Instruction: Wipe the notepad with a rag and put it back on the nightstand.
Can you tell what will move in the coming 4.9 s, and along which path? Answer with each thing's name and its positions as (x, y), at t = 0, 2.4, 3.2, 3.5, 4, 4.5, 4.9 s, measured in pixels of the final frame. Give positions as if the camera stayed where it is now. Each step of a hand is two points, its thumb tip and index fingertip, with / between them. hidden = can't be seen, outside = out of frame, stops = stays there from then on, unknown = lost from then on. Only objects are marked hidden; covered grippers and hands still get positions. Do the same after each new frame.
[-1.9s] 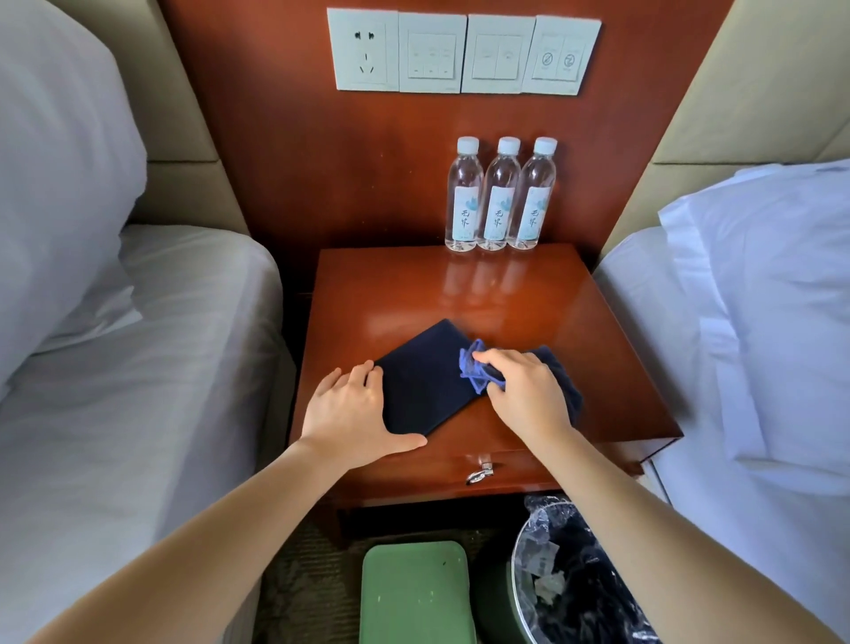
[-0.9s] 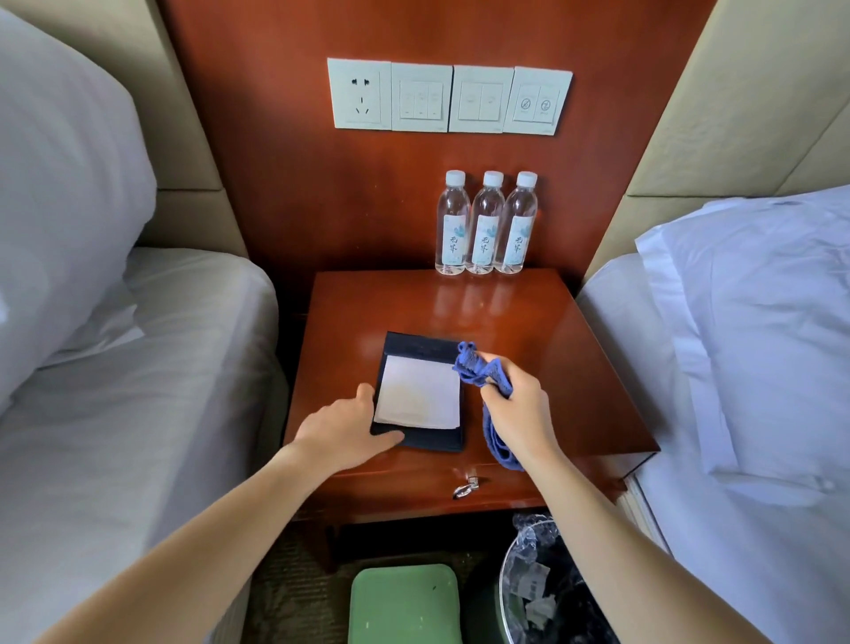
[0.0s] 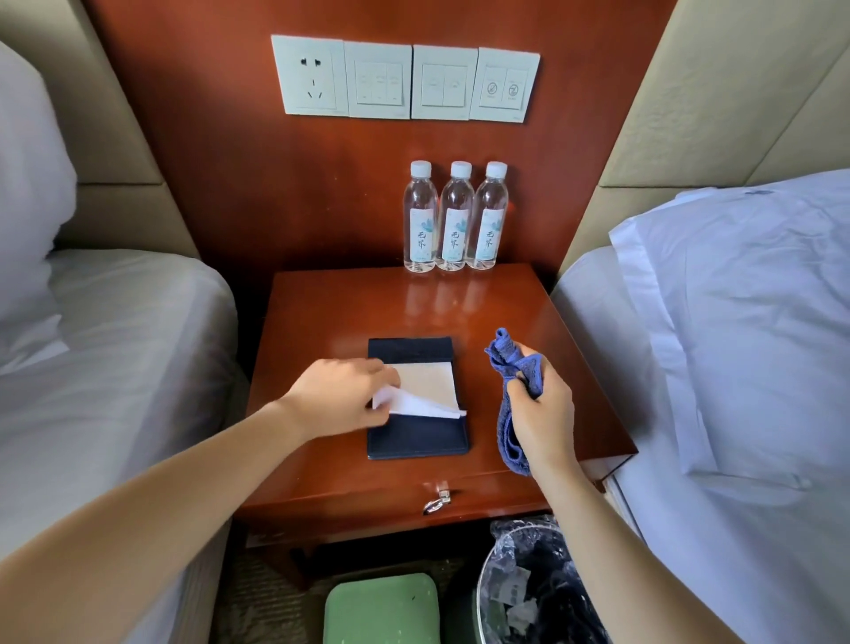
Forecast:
dark blue notepad with white paper: (416, 396) (529, 325) (494, 302) stops
blue rag: (514, 385) (547, 380) (525, 363) (530, 365) (458, 356) (404, 388) (387, 385)
left hand: (389, 395)/(387, 386) (475, 402)/(465, 361) (465, 401)/(461, 373) (466, 402)/(461, 370) (456, 387)/(441, 350) (374, 389)/(383, 383) (363, 338)/(397, 350)
right hand: (515, 380)/(505, 351) (552, 349)/(557, 345) (527, 320)/(526, 336) (523, 314)/(536, 335) (454, 294)/(439, 319) (430, 384)/(423, 371) (385, 383)/(380, 399)

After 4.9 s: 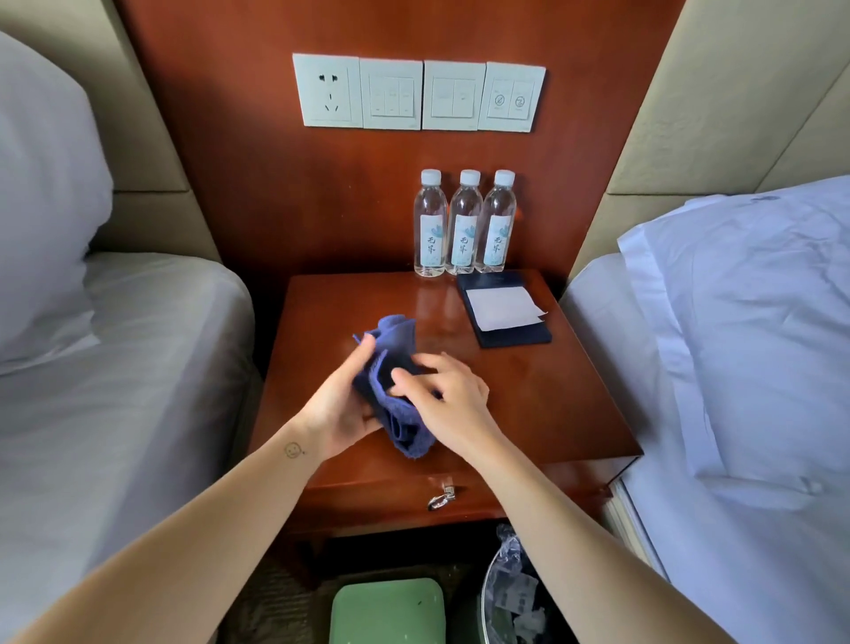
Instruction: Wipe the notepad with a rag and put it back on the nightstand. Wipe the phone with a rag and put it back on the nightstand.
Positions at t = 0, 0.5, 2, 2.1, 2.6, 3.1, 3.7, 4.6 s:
blue rag: (394, 381) (411, 387) hidden hidden hidden (437, 408) (437, 408) (477, 353)
beige telephone base with orange keypad: hidden hidden outside outside outside outside (332, 465) (356, 405)
beige telephone handset: hidden hidden outside outside outside outside (258, 477) (313, 402)
white coiled phone cord: hidden hidden outside outside outside outside (221, 639) (280, 517)
left hand: (372, 334)/(404, 348) (389, 368)/(400, 362) outside outside outside outside (265, 464)/(247, 458) (323, 390)/(273, 392)
right hand: (392, 377)/(387, 394) (437, 368)/(430, 370) outside outside outside outside (405, 436)/(392, 456) (490, 324)/(487, 344)

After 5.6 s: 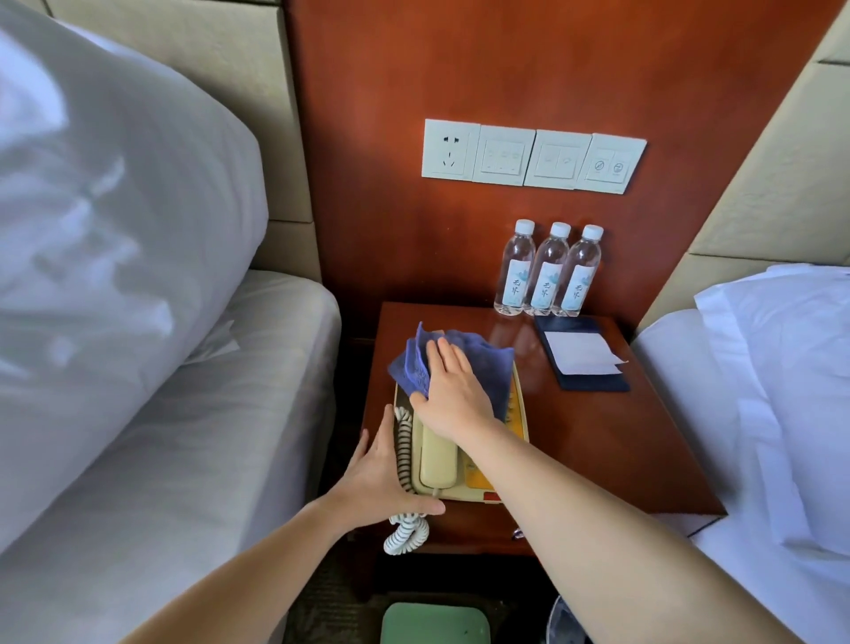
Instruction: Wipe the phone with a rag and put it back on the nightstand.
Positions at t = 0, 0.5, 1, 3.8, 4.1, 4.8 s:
blue rag: (465, 364) (451, 415) (461, 436) (441, 422) (466, 449) (517, 437)
beige telephone base with orange keypad: (471, 432) (474, 416) (484, 407) (494, 441) stops
beige telephone handset: (438, 436) (438, 436) (438, 436) hidden (430, 420) (444, 455)
white coiled phone cord: (406, 524) (406, 524) (406, 524) hidden (416, 541) (386, 559)
left hand: (452, 509)/(392, 395) (441, 484)/(423, 400) (424, 483)/(425, 426) unknown
right hand: (417, 385)/(434, 335) (414, 465)/(426, 404) (416, 490)/(425, 430) (420, 467)/(425, 418) (470, 460)/(474, 475) (483, 402)/(491, 378)

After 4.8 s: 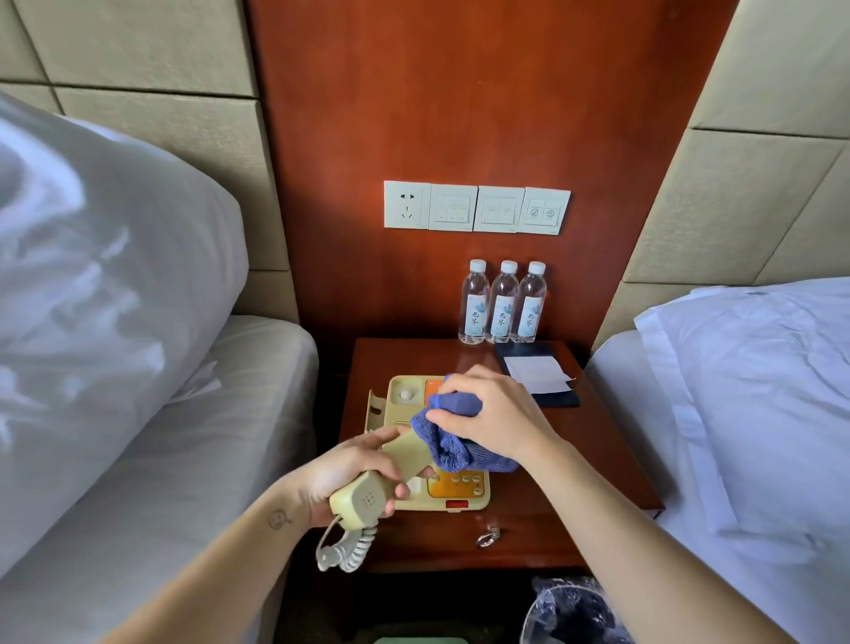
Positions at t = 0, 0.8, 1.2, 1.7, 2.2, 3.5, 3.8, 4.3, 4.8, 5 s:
blue rag: (456, 438) (442, 409) (451, 371) (478, 376) (492, 387) (468, 405) (453, 417) (447, 441) (441, 433) (439, 430)
beige telephone handset: (400, 461) (372, 444) (400, 418) (456, 428) (479, 450) (468, 386) (445, 407) (424, 360) (408, 357) (396, 348)
white coiled phone cord: (348, 548) (316, 564) (328, 564) (399, 528) (423, 554) (395, 523) (432, 553) (419, 533) (419, 534) (423, 540)
left hand: (407, 485)/(435, 445) (374, 471)/(410, 428) (402, 454)/(420, 422) (469, 465)/(454, 439) (503, 474)/(492, 470) (453, 316)/(447, 331) (461, 354)/(457, 352) (432, 305)/(431, 304) (403, 318)/(417, 318) (430, 333)/(421, 351)
right hand: (430, 412)/(439, 394) (420, 396)/(427, 349) (439, 327)/(441, 330) (478, 339)/(475, 346) (487, 354)/(493, 349) (459, 372)/(460, 383) (430, 390)/(434, 408) (430, 413)/(413, 417) unknown

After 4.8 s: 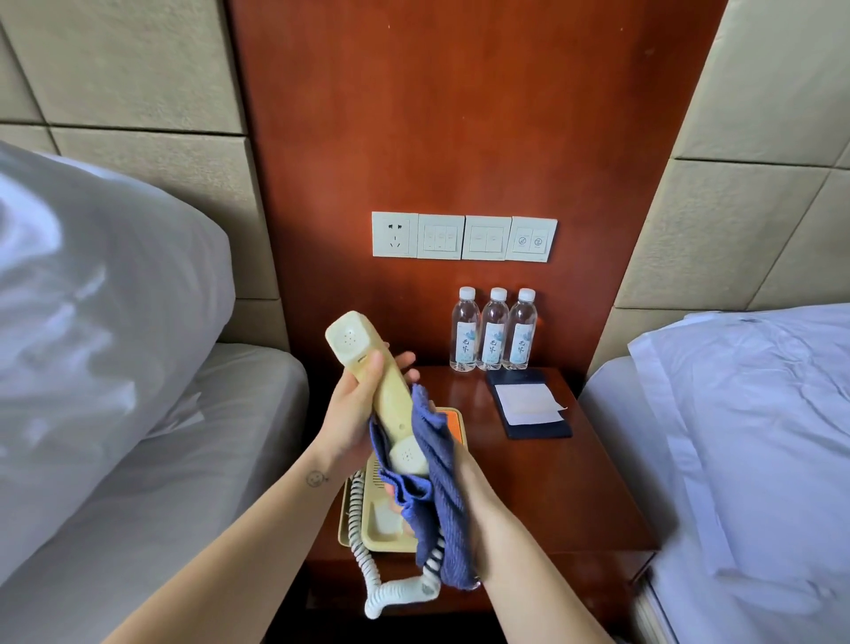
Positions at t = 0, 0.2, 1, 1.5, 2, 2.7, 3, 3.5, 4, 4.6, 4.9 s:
blue rag: (416, 476) (414, 472) (399, 460) (476, 505) (509, 481) (522, 485) (527, 490) (448, 515) (386, 504) (414, 511) (439, 516)
beige telephone base with orange keypad: (405, 481) (405, 481) (405, 481) (405, 481) (459, 460) (474, 463) stops
beige telephone handset: (385, 394) (374, 384) (379, 400) (345, 467) (407, 446) (365, 439) (376, 441) (359, 448) (364, 437) (356, 432) (356, 432)
white coiled phone cord: (380, 595) (389, 598) (393, 582) (345, 578) (403, 571) (398, 569) (402, 571) (397, 581) (397, 581) (392, 578) (409, 554)
left hand: (380, 354)/(396, 352) (409, 368)/(402, 386) (383, 378)/(383, 385) (360, 460)/(361, 466) (411, 446)/(414, 450) (359, 428)/(357, 441) (364, 432)/(356, 431) (350, 465)/(335, 446) (353, 467)/(353, 447) (387, 506)/(391, 511) (391, 455)/(393, 469)

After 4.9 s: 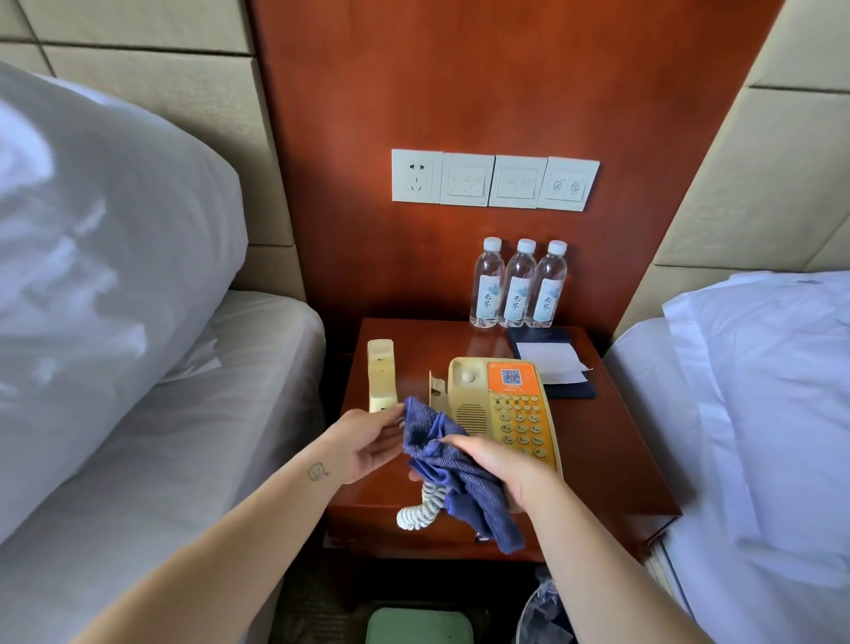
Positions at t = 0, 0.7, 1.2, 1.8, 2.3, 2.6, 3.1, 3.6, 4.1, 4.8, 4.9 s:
blue rag: (456, 471) (448, 424) (423, 452) (454, 483) (443, 462) (482, 490) (457, 430) (440, 435) (428, 438) (461, 414) (461, 419)
white coiled phone cord: (424, 507) (428, 487) (423, 467) (416, 444) (419, 463) (424, 439) (432, 485) (413, 477) (410, 452) (408, 417) (407, 408)
left hand: (407, 409)/(409, 423) (421, 445)/(430, 432) (400, 426)/(409, 430) (384, 401)/(390, 411) (418, 405)/(424, 414) (387, 389)/(396, 395) (438, 445)/(453, 443) (433, 445)/(445, 443) (406, 438)/(423, 428) (413, 415)/(425, 404) (414, 416)/(422, 398)
right hand: (428, 443)/(418, 464) (445, 386)/(441, 395) (404, 405)/(414, 437) (423, 441)/(433, 455) (419, 427)/(426, 439) (451, 467)/(457, 465) (443, 394)/(442, 404) (442, 391)/(446, 432) (412, 414)/(415, 422) (474, 376)/(462, 395) (475, 372)/(460, 386)

